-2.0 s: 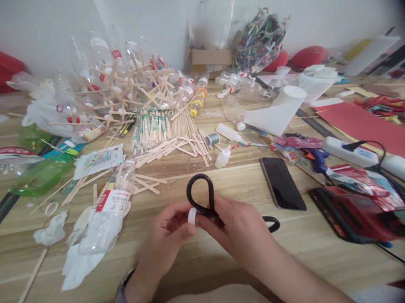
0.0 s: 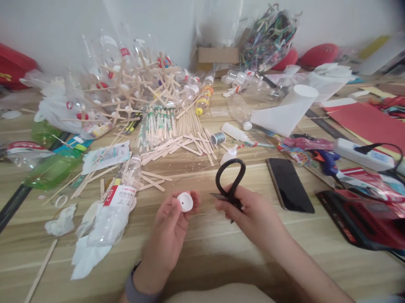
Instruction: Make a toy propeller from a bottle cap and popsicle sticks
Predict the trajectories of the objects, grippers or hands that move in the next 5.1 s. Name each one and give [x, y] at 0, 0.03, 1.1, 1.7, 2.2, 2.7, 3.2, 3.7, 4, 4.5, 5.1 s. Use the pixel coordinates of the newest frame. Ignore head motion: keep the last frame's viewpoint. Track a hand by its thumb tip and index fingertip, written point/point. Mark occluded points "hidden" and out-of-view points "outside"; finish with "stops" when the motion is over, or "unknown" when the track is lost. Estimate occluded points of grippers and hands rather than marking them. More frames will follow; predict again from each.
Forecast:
white bottle cap: [185, 202] [185, 202] [202, 224] [194, 211] [195, 209] [196, 215] [196, 215] [196, 209] [195, 210] [196, 214] [195, 209]
black scissors: [231, 199] [230, 200] [212, 215] [226, 203] [220, 210] [215, 217] [218, 210] [220, 213] [221, 207] [218, 209] [220, 212]
left hand: [180, 196]/[188, 193] [180, 196]/[190, 195] [204, 202]/[201, 224] [194, 197]/[195, 208] [193, 198]/[194, 205] [197, 198]/[204, 210] [195, 202]/[202, 214] [195, 207]/[199, 199] [194, 203]/[200, 205] [197, 202]/[201, 214] [196, 206]/[199, 201]
right hand: [217, 200]/[217, 201] [217, 202]/[216, 201] [210, 213]/[213, 219] [213, 203]/[216, 209] [209, 207]/[210, 210] [217, 216]/[209, 211] [207, 211]/[206, 211] [205, 210]/[207, 224] [209, 208]/[210, 212] [208, 209]/[217, 219] [205, 210]/[207, 222]

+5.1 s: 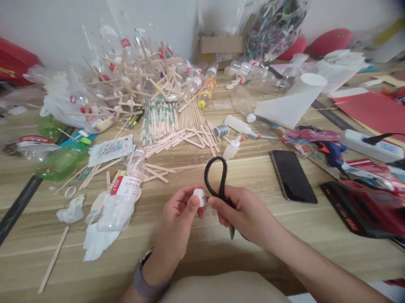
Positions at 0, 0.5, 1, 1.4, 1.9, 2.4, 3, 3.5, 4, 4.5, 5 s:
black scissors: [223, 200] [224, 196] [225, 200] [228, 197] [227, 200] [226, 200] [230, 200] [223, 200] [221, 199] [233, 190] [226, 207]
left hand: [200, 194]/[203, 190] [201, 191]/[205, 197] [208, 203]/[202, 190] [205, 198]/[206, 192] [209, 206]/[206, 191] [207, 202]/[204, 186] [206, 203]/[204, 195] [207, 203]/[205, 189] [203, 203]/[204, 191] [193, 189]/[199, 186] [196, 188]/[203, 187]
right hand: [209, 198]/[211, 210] [212, 198]/[211, 202] [209, 194]/[216, 210] [218, 199]/[217, 202] [213, 196]/[218, 212] [210, 198]/[215, 209] [218, 197]/[222, 210] [211, 194]/[217, 213] [208, 193]/[217, 214] [223, 184]/[223, 198] [224, 195]/[212, 197]

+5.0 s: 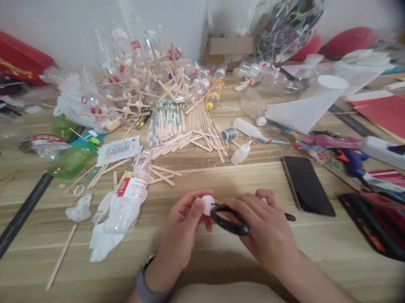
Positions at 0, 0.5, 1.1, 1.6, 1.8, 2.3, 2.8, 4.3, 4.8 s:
white bottle cap: [208, 205] [212, 205] [204, 202] [207, 205] [203, 203] [208, 209] [210, 211] [214, 217] [209, 214]
black scissors: [237, 217] [231, 207] [238, 205] [235, 208] [241, 206] [242, 203] [245, 207] stops
left hand: [206, 196]/[212, 194] [217, 212]/[217, 195] [203, 204]/[205, 188] [208, 205]/[210, 194] [204, 202]/[207, 192] [211, 211]/[211, 199] [214, 215]/[213, 201] [220, 226]/[217, 208] [205, 207]/[213, 202]
right hand: [235, 204]/[222, 205] [217, 204]/[229, 224] [226, 203]/[221, 203] [223, 204]/[221, 212] [228, 202]/[234, 218] [222, 199]/[230, 204] [223, 201]/[232, 210] [225, 204]/[238, 214] [223, 205]/[234, 212]

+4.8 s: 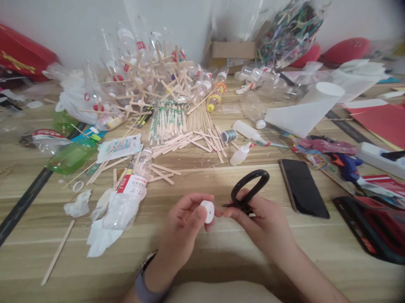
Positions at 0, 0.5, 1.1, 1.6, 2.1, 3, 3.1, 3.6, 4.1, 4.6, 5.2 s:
white bottle cap: [208, 211] [207, 211] [208, 212] [206, 211] [208, 212] [201, 208] [200, 207] [204, 209] [203, 215] [206, 216] [203, 208]
black scissors: [242, 205] [237, 214] [235, 214] [239, 213] [237, 215] [241, 204] [242, 203] [232, 209] [230, 209] [229, 212] [234, 210]
left hand: [204, 205]/[212, 200] [206, 201]/[214, 205] [208, 201]/[214, 207] [208, 201]/[212, 205] [212, 205]/[215, 208] [198, 194]/[209, 203] [197, 193]/[208, 201] [199, 194]/[209, 207] [206, 196]/[204, 215] [210, 198]/[207, 211] [201, 194]/[208, 205]
right hand: [221, 203]/[232, 211] [219, 216]/[218, 214] [217, 215]/[216, 215] [217, 213]/[219, 214] [216, 216]/[224, 218] [220, 203]/[229, 204] [223, 201]/[229, 202] [218, 208]/[215, 207] [213, 210]/[220, 215] [212, 211]/[217, 213] [214, 205]/[220, 211]

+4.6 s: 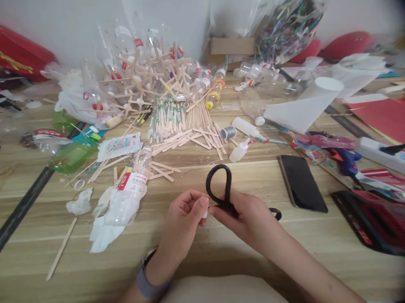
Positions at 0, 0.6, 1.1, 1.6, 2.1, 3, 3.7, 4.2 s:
white bottle cap: [205, 211] [203, 203] [205, 208] [205, 204] [206, 206] [203, 207] [212, 212] [193, 208]
black scissors: [228, 207] [233, 204] [230, 206] [240, 194] [231, 202] [228, 201] stops
left hand: [209, 193]/[207, 206] [200, 189]/[207, 200] [206, 192]/[207, 206] [202, 194]/[210, 192] [214, 207]/[215, 194] [209, 196]/[209, 196] [211, 220]/[218, 196] [191, 209]/[202, 201]
right hand: [212, 206]/[217, 209] [214, 200]/[220, 206] [213, 202]/[215, 205] [226, 192]/[232, 201] [233, 189]/[231, 193] [210, 212]/[207, 200] [215, 219]/[209, 207] [211, 225]/[210, 213]

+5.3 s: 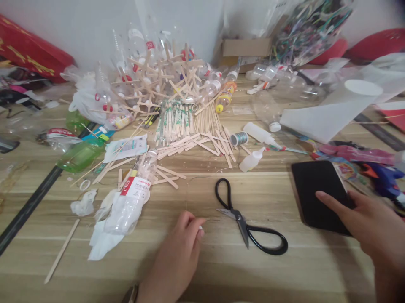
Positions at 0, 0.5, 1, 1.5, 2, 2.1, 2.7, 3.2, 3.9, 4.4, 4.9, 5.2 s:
white bottle cap: [201, 228] [198, 229] [199, 237] [201, 234] [199, 231] [195, 227] [190, 224] stops
smartphone: [321, 196] [319, 188] [322, 195] [316, 187] [307, 187] stops
wooden popsicle stick: hidden hidden hidden hidden hidden hidden hidden hidden hidden [207, 186] [216, 239] [216, 237]
left hand: [197, 229]/[206, 224] [196, 230]/[205, 225] [198, 240]/[206, 228] [194, 242]/[204, 224] [193, 237]/[202, 225] [188, 232]/[197, 220] [184, 227]/[191, 216] [183, 198]/[182, 192] [183, 149]/[179, 142] [194, 190]/[204, 191] [202, 240]/[219, 244] [201, 239]/[216, 240]
right hand: [313, 189]/[319, 198] [338, 179]/[306, 164] [334, 202]/[302, 181] [333, 173]/[305, 169] unknown

